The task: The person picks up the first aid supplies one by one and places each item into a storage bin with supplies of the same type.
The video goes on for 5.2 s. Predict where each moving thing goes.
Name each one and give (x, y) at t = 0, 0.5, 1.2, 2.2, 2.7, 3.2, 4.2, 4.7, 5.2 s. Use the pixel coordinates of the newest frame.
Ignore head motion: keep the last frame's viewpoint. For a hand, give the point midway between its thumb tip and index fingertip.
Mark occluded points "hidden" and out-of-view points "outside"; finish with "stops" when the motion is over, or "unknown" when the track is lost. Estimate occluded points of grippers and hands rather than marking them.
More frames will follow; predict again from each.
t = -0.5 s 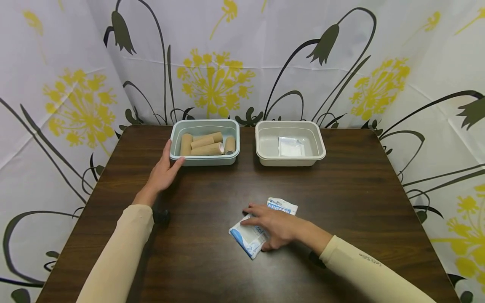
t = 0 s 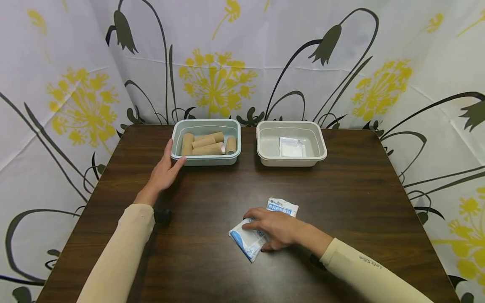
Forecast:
white first aid packet with blue wave: (249, 237) (248, 238) (269, 175) (291, 144) (293, 146) stops
right hand: (242, 237) (242, 238) (260, 182) (281, 149) (284, 147) (288, 150) (267, 222) stops

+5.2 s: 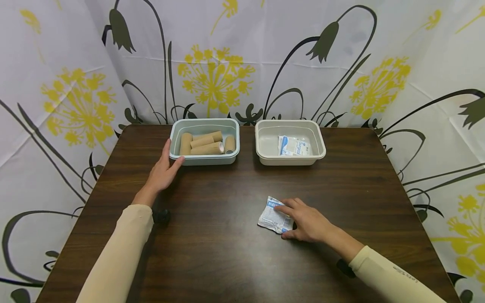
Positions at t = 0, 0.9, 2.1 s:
white gauze packet with blue label: (278, 217) (278, 187) (278, 139)
right hand: (268, 220) (270, 193) (268, 145)

